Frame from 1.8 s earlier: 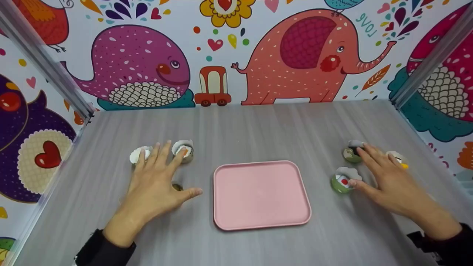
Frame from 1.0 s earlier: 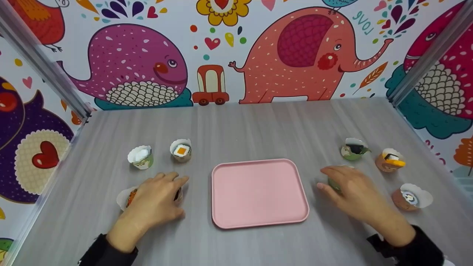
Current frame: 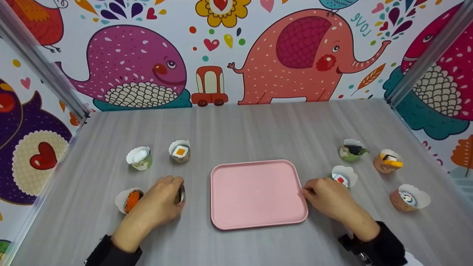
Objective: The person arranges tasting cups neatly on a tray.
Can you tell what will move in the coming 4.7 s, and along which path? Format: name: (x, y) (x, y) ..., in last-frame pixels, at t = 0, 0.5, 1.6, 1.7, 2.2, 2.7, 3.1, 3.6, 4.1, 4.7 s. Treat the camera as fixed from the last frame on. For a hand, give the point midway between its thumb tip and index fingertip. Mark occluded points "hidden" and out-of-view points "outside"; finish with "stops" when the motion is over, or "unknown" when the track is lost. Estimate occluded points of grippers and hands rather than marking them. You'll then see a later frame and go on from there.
paper cup with olive-green topped sushi: (176, 195) (179, 194) (200, 171) (202, 169) (216, 164) (223, 167) (223, 171) stops
left hand: (182, 199) (186, 199) (205, 174) (208, 172) (221, 167) (227, 170) (227, 173) (227, 173) (228, 173) (211, 176)

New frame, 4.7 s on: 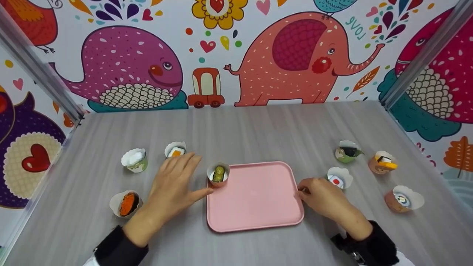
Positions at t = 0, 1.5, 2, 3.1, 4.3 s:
paper cup with orange roe sushi: (126, 205) (131, 201) (132, 201) (158, 176) (204, 158)
left hand: (207, 178) (138, 200) (134, 204) (162, 177) (210, 158)

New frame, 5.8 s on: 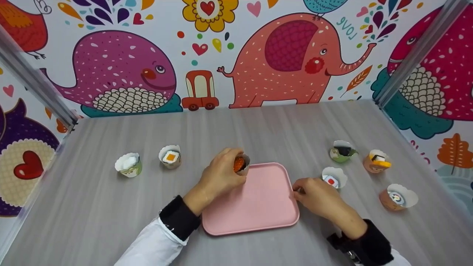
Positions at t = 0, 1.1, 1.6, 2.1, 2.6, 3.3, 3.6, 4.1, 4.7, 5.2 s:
paper cup with orange roe sushi: (239, 164) (236, 173) stops
paper cup with orange-centered square sushi: (170, 157) (170, 157) (170, 157) (170, 157) (170, 157) (170, 157) (170, 157) (174, 155) (177, 152) (192, 149)
left hand: (244, 168) (240, 176) (240, 164) (214, 159) (189, 155) (181, 152) (180, 153) (175, 157) (179, 152) (196, 150)

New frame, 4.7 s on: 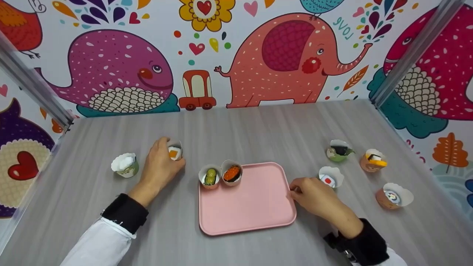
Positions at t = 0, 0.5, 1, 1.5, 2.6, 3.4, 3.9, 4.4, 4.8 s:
paper cup with orange-centered square sushi: (174, 152) (189, 149) (211, 147) (232, 147) (256, 166) (255, 172) stops
left hand: (176, 152) (193, 149) (216, 148) (238, 149) (261, 168) (259, 177) (260, 174) (249, 174) (219, 177)

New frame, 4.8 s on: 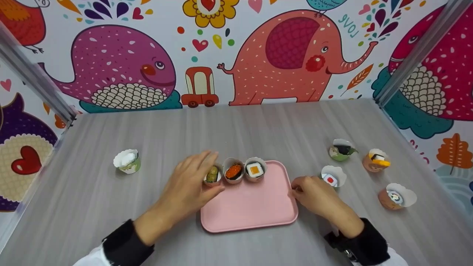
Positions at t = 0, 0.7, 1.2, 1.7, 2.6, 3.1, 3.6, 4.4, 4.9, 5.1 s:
green paper cup with white sushi: (127, 161) (127, 161) (127, 161) (127, 161) (132, 159) (139, 150) (162, 147) (212, 147) (239, 148) (252, 149)
left hand: (221, 174) (168, 170) (146, 158) (136, 155) (134, 164) (141, 155) (166, 151) (218, 151) (245, 153) (257, 156)

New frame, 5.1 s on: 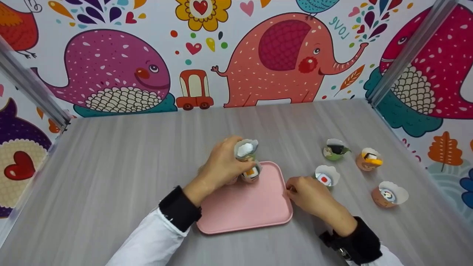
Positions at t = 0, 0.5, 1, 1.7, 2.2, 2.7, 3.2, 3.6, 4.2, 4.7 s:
green paper cup with white sushi: (246, 150) (265, 151) (275, 152) (275, 163) (275, 168) stops
left hand: (252, 157) (271, 158) (280, 159) (275, 171) (275, 175) (276, 168) (252, 161) (219, 168) (191, 188) (194, 205)

